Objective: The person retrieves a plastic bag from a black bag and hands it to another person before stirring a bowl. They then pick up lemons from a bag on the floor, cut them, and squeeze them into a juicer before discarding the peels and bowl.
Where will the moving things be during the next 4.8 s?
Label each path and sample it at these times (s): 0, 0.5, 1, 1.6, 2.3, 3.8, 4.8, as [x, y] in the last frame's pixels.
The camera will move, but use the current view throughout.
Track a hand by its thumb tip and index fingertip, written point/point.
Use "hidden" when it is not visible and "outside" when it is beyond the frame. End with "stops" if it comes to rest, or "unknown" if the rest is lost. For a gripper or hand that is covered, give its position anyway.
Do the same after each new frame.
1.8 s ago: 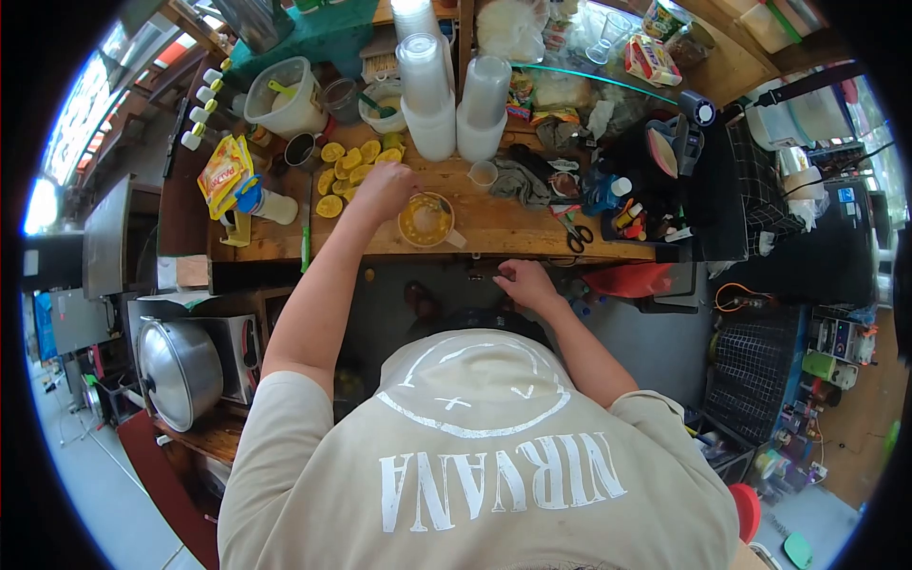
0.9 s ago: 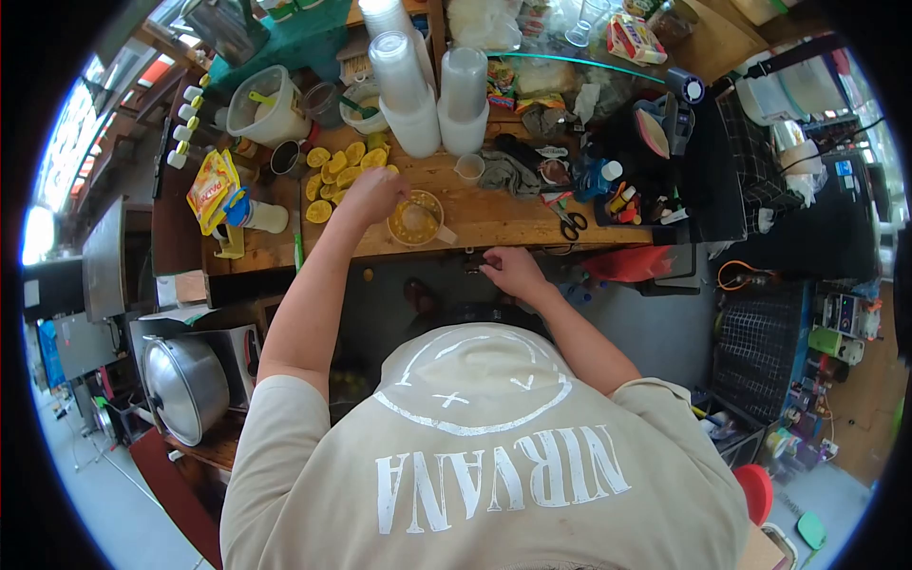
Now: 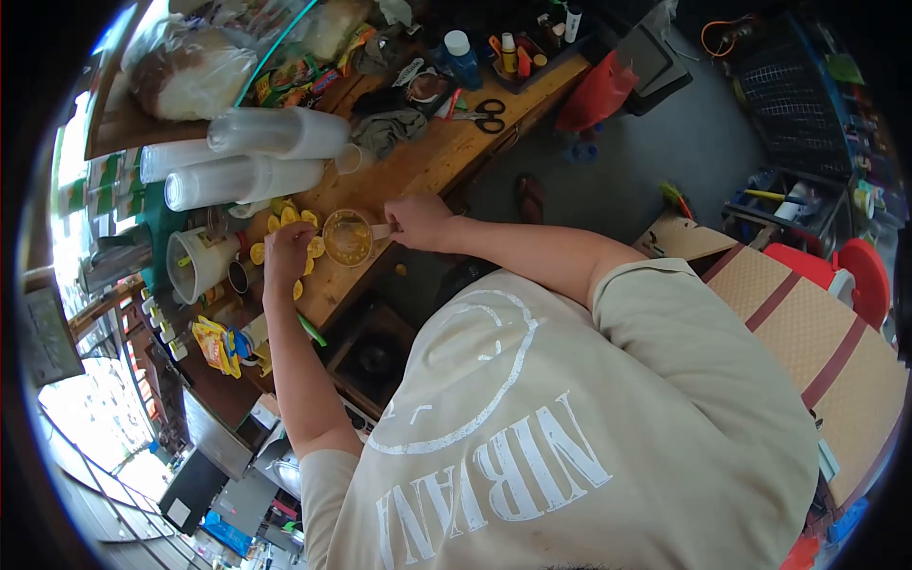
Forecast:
metal spoon: [322, 232] [319, 236] [317, 247] [317, 252] [321, 259] [328, 259] hidden
left hand: [311, 232]/[310, 227] [310, 236]/[309, 232] [311, 252]/[311, 247] [309, 263]/[308, 258] [318, 272]/[318, 265] stops
right hand: [396, 235]/[396, 225] [394, 236]/[395, 226] [393, 236]/[393, 223] [392, 239]/[391, 222] [391, 238]/[392, 221] [383, 274]/[390, 257] [373, 285]/[381, 267]

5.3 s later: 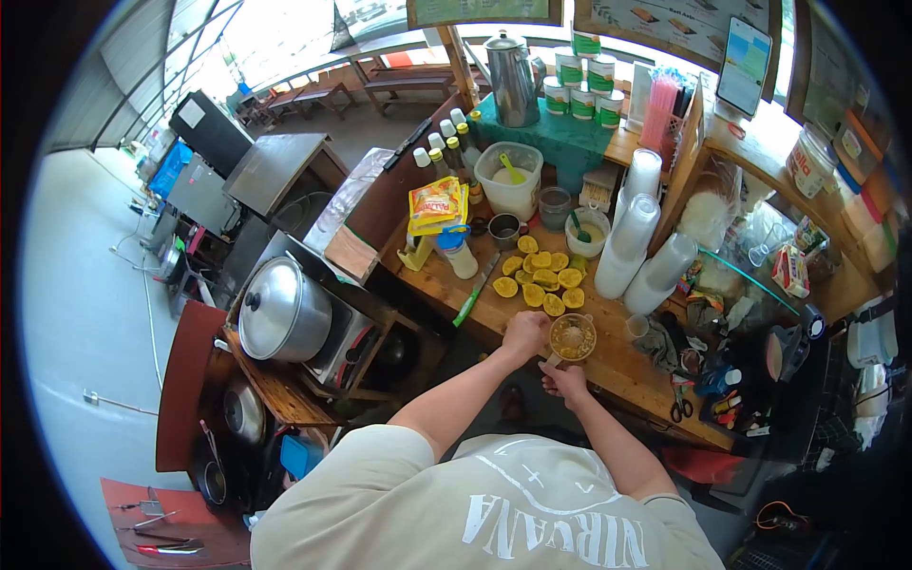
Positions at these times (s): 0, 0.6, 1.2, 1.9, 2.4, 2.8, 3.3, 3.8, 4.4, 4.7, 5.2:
clear plastic citrus juicer with handle: [571, 338] [570, 335] [570, 334] [576, 341] [592, 349] stops
metal spoon: hidden [553, 327] [558, 323] [576, 325] [595, 331] [604, 337] [601, 335] stops
left hand: [546, 325]/[547, 321] [543, 330]/[545, 322] [549, 331]/[548, 327] [564, 324]/[565, 321] [590, 325]/[585, 323] [600, 328]/[595, 327] [599, 326]/[597, 325] [603, 322]/[604, 325] [596, 323]/[595, 322] stops
right hand: [541, 366]/[545, 372] [542, 356]/[540, 362] [540, 355]/[539, 360] [569, 378]/[573, 379] [621, 369]/[626, 358] stops

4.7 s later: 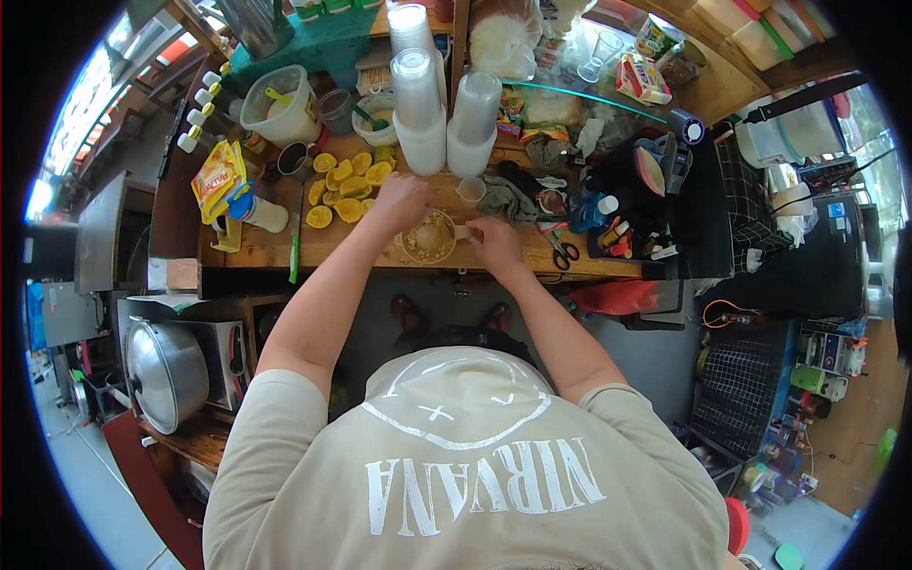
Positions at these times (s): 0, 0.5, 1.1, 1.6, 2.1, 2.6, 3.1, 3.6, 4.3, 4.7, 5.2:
metal spoon: [428, 214] [425, 215] [424, 213] [428, 215] [431, 217] [440, 227] [440, 238] [443, 237] [445, 233] [445, 229] [449, 224]
left hand: [423, 209]/[421, 210] [418, 208]/[415, 211] [417, 210]/[414, 212] [418, 207]/[417, 209] [419, 212]/[421, 215] [428, 219]/[427, 221] [430, 226]/[426, 229] [438, 220]/[432, 222] [433, 221]/[428, 224] [434, 214]/[429, 219] [436, 212]/[430, 213]

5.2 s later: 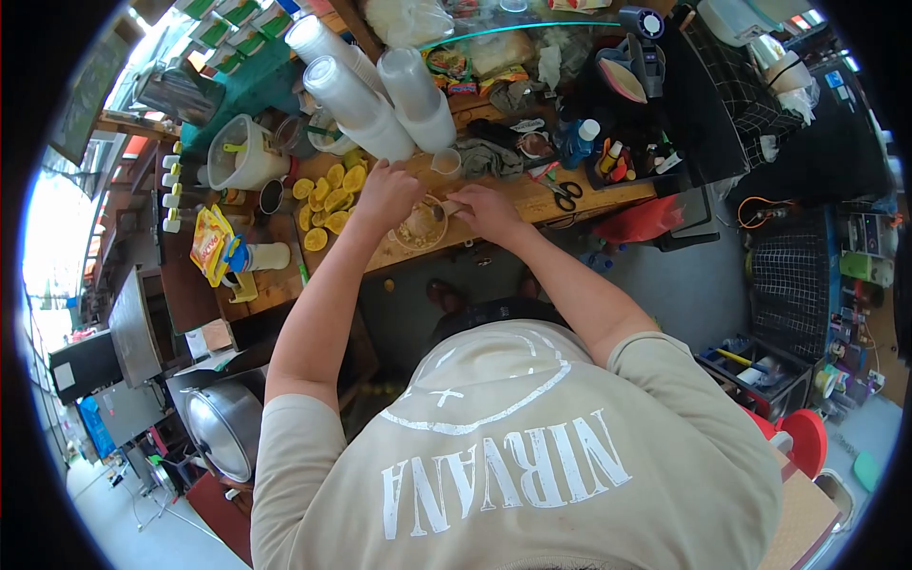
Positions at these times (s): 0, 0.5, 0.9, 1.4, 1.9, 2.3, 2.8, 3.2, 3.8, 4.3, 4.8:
clear plastic citrus juicer with handle: [420, 224] [418, 222] [418, 222] [419, 221] [420, 221] [422, 220] [440, 217] [447, 215] [449, 214] [443, 216] [428, 218]
metal spoon: [429, 205] [420, 203] [417, 205] [407, 202] [407, 201] [403, 199] [413, 198] [424, 199] [435, 200] [420, 209] [406, 226]
left hand: [412, 198]/[407, 201] [405, 196]/[403, 197] [403, 204]/[401, 205] [400, 206]/[399, 204] [397, 202]/[398, 203] [399, 201]/[400, 202] [412, 195]/[415, 194] [420, 199]/[420, 196] [426, 202]/[427, 201] [412, 214]/[412, 209] [397, 232]/[397, 228]
right hand: [459, 214]/[451, 197] [461, 211]/[450, 198] [461, 211]/[450, 198] [460, 212]/[451, 198] [461, 212]/[450, 199] [465, 216]/[457, 202] [486, 216]/[477, 201] [496, 216]/[489, 200] [500, 217]/[493, 203] [489, 232]/[492, 222] [447, 262]/[460, 255]

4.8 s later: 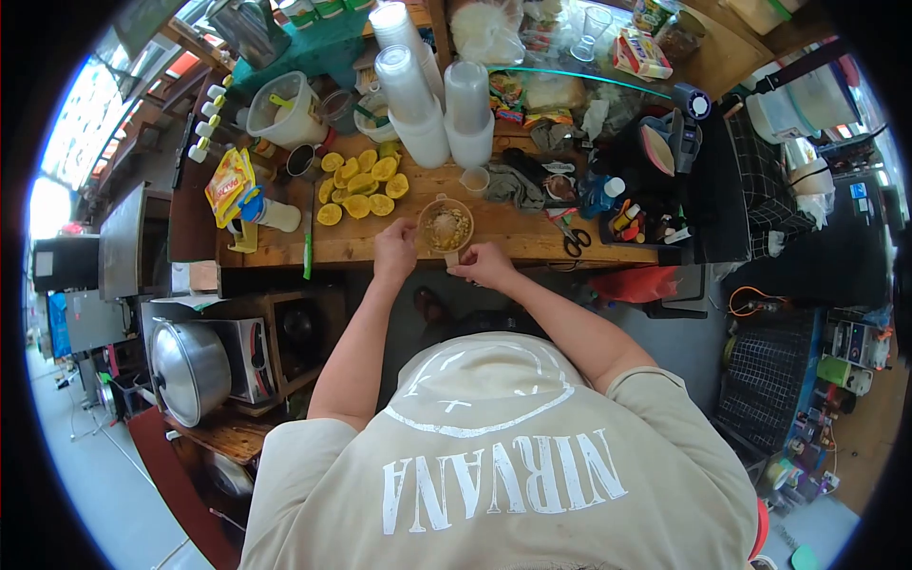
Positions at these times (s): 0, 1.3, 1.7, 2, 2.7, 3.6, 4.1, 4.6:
metal spoon: [422, 228] [405, 232] [404, 228] [405, 232] [400, 227] [402, 226] [393, 231] [393, 219]
left hand: [412, 231]/[413, 227] [397, 234]/[397, 231] [398, 231]/[398, 228] [398, 236]/[399, 233] [389, 234]/[388, 233] [386, 238]/[389, 233] [379, 241]/[380, 240] [379, 232]/[380, 227]
right hand: [450, 272]/[463, 270] [398, 254]/[405, 255] [398, 252]/[403, 253] [398, 251]/[403, 253] [395, 239]/[397, 247] [477, 275]/[476, 276] [617, 276]/[620, 259] [679, 355]/[698, 349]

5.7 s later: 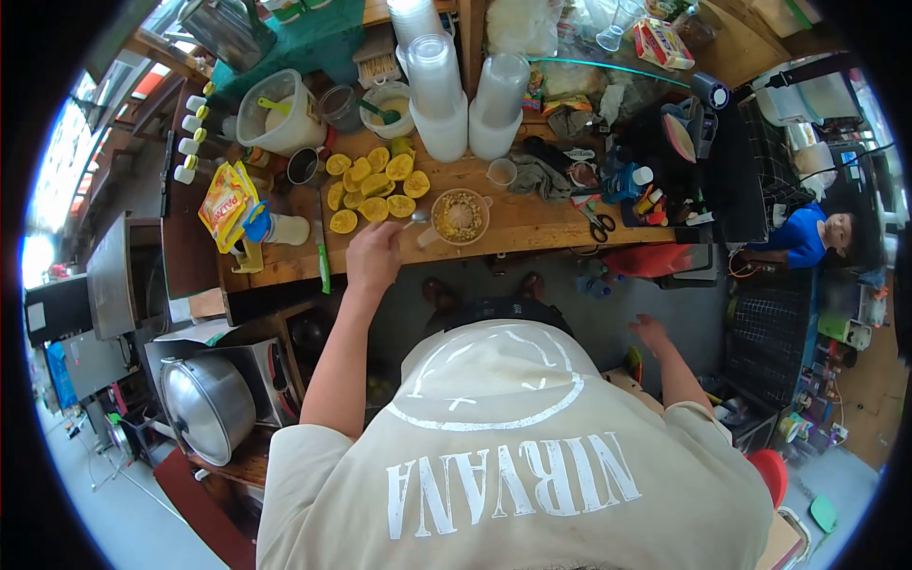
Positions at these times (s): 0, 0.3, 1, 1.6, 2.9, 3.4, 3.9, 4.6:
metal spoon: [406, 222] [405, 230] [449, 186] stops
left hand: [397, 236]/[399, 233] [395, 241]/[397, 237] [414, 182]/[401, 156] [406, 188]/[403, 153] [404, 201]/[351, 163] [402, 197]/[395, 146] [403, 199]/[421, 167] [404, 206]/[422, 170]
right hand: [628, 327]/[637, 314] [626, 332]/[629, 326] [632, 344]/[633, 343] [637, 353]/[638, 350] [600, 339]/[607, 336] [585, 373]/[587, 372] [566, 377]/[569, 375] [553, 386]/[556, 385]

